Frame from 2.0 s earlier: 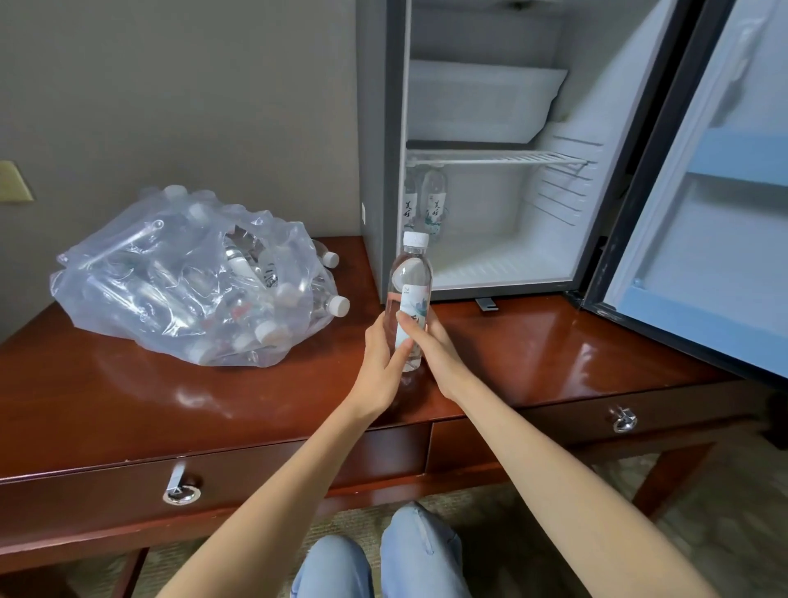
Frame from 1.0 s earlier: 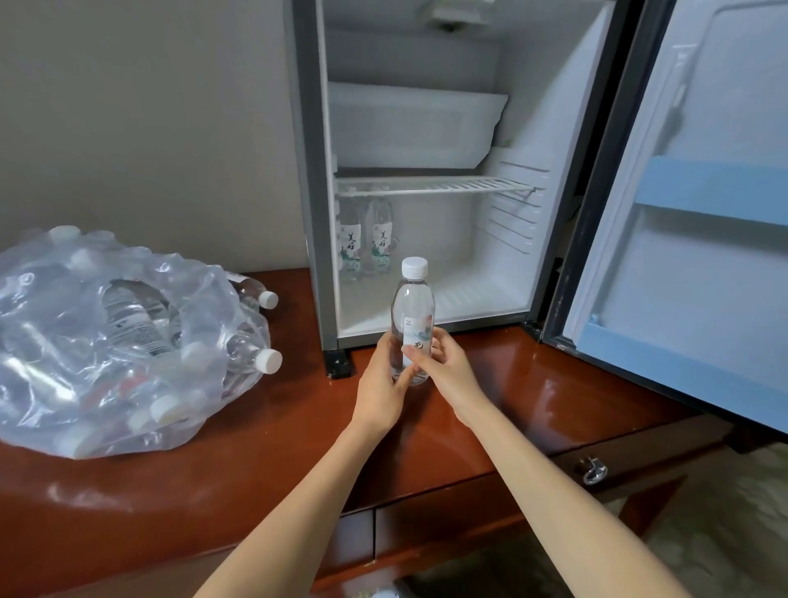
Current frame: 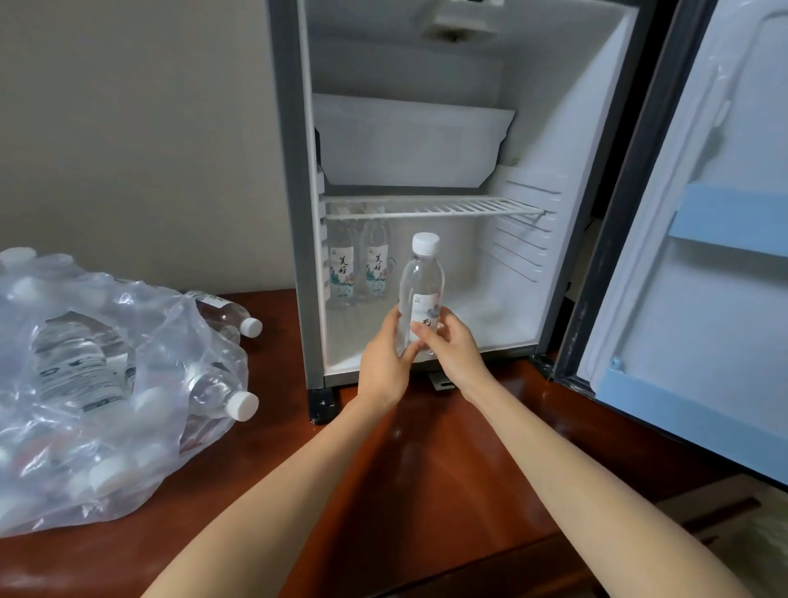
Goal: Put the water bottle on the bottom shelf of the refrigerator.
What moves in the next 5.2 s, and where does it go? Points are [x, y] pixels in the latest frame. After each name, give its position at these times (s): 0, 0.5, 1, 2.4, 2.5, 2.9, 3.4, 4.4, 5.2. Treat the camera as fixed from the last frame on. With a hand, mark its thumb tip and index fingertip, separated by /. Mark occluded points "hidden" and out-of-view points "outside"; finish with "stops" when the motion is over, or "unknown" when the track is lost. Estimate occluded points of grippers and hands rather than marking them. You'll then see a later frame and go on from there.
clear water bottle with white cap: [421, 296] [405, 273] [405, 260] stops
clear water bottle with white cap: [195, 388] [195, 388] [195, 388] [195, 388] [195, 388] [195, 388] [195, 388] [202, 393] [227, 408]
left hand: [420, 337]/[402, 306] [406, 308]/[386, 296] [398, 292]/[377, 289] [392, 299]/[395, 274] [390, 303]/[392, 274] [384, 348]/[399, 329] [260, 466]/[285, 447] [214, 428]/[188, 382] [224, 438]/[199, 392]
right hand: [413, 325]/[415, 309] [397, 296]/[409, 284] [398, 277]/[409, 268] [395, 268]/[418, 258] [398, 271]/[430, 263] [395, 317]/[417, 300] [332, 425]/[328, 414] [221, 408]/[248, 387] [258, 434]/[286, 423]

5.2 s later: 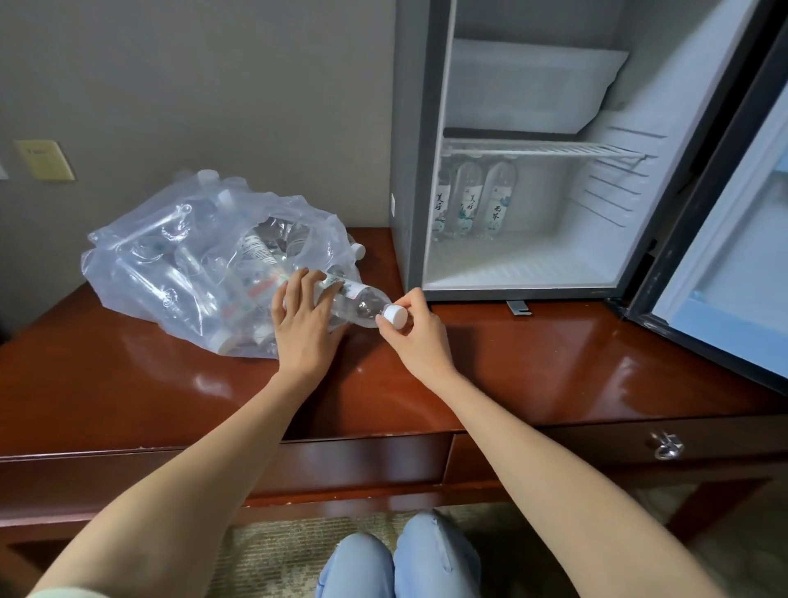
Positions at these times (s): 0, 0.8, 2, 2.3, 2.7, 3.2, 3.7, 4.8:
clear water bottle with white cap: [352, 301] [421, 310] [421, 289] [407, 283] [425, 290] [464, 291] [515, 219] [528, 202]
left hand: [350, 322]/[334, 285] [406, 325]/[394, 288] [399, 301]/[396, 274] [423, 307]/[391, 279] [429, 322]/[396, 290] [458, 317]/[449, 293] [510, 256]/[494, 225] [520, 225]/[508, 230]
right hand: [379, 318]/[399, 314] [469, 295]/[467, 314] [442, 304]/[436, 291] [427, 314]/[426, 296] [429, 302]/[417, 298] [465, 293]/[452, 293] [515, 239]/[512, 227] [527, 217]/[526, 208]

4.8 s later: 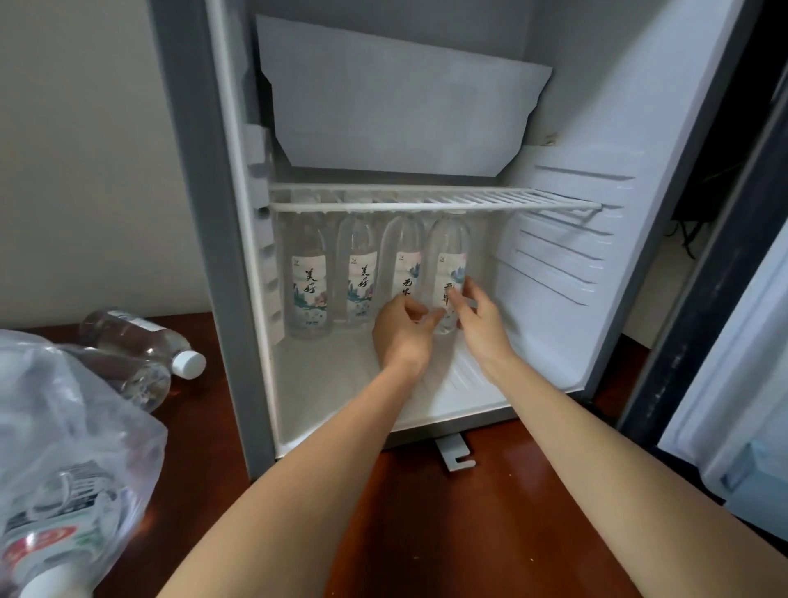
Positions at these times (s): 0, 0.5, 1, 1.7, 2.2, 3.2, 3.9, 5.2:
clear water bottle with white cap: [64, 524] [64, 524] [64, 524] [64, 524] [64, 524] [93, 541] [211, 534] [301, 475]
left hand: [440, 303]/[425, 310] [422, 312]/[421, 297] [423, 326]/[421, 300] [348, 467]/[361, 421] outside outside/[30, 542] [177, 593]/[156, 495] outside/[273, 519]
right hand: [448, 291]/[446, 276] [441, 285]/[437, 267] [447, 282]/[467, 272] [400, 407]/[390, 406] outside outside/[126, 594] [319, 529]/[312, 538] [292, 542]/[282, 506]

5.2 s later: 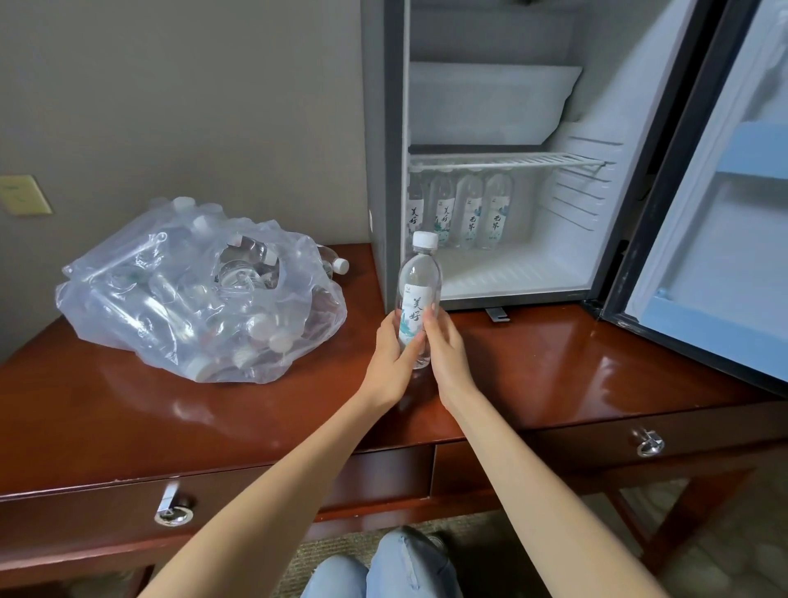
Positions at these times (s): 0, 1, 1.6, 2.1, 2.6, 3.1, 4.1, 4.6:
clear water bottle with white cap: [419, 300] [523, 289] [552, 237] [533, 225] [527, 211] stops
left hand: [422, 330]/[409, 311] [515, 313]/[500, 296] [549, 264]/[542, 253] [535, 250]/[528, 235] [517, 241]/[504, 227] [514, 239]/[511, 238] [509, 253]/[509, 234] [517, 251]/[515, 225]
right hand: [421, 311]/[415, 301] [522, 298]/[510, 291] [555, 240]/[546, 240] [528, 244]/[533, 233] [520, 225]/[523, 217] [519, 222]/[524, 216] [519, 221]/[531, 209] [520, 225]/[523, 223]

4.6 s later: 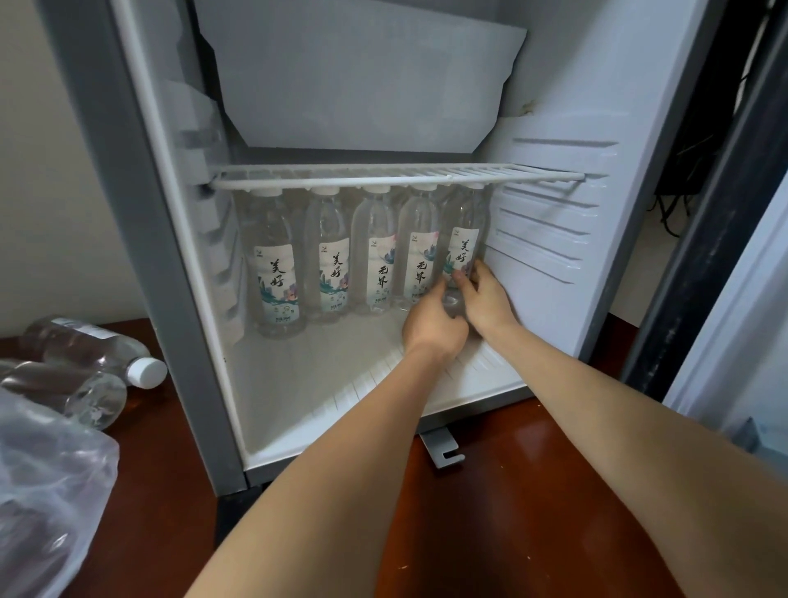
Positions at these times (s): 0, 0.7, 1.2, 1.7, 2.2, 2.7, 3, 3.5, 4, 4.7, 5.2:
translucent plastic pack of bottles: [43, 493] [43, 493] [43, 493] [43, 493] [43, 493] outside outside outside outside outside outside
left hand: [456, 314]/[448, 273] [444, 386]/[434, 330] outside/[256, 594] outside outside outside outside outside outside outside outside
right hand: [454, 271]/[457, 266] [458, 345]/[457, 335] [286, 570]/[273, 559] outside outside outside unknown

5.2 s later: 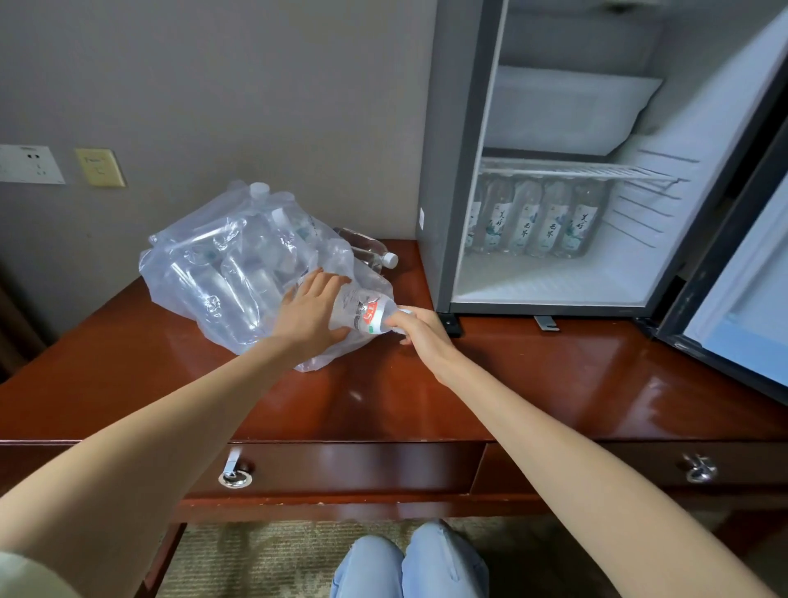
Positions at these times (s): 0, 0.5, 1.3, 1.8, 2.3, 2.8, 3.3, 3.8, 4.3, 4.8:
clear water bottle with white cap: [362, 311] [410, 325] [494, 329] [494, 319] [494, 299] [497, 295] [516, 264] [497, 247] [486, 234] [476, 226]
translucent plastic pack of bottles: [252, 274] [254, 273] [269, 283] stops
left hand: [348, 326]/[346, 277] [406, 349]/[398, 296] [516, 344]/[493, 332] [490, 360]/[473, 317] [486, 341]/[474, 295] [491, 337]/[477, 295] [505, 306]/[489, 267] [495, 291]/[474, 256] [478, 298]/[479, 255] [489, 297]/[476, 254]
right hand: [386, 322]/[379, 326] [447, 312]/[438, 322] [507, 287]/[498, 289] [488, 324]/[493, 322] [490, 333]/[497, 316] [494, 328]/[497, 308] [509, 297]/[515, 275] [496, 282]/[503, 260] [489, 271]/[491, 253] [477, 253]/[480, 237]

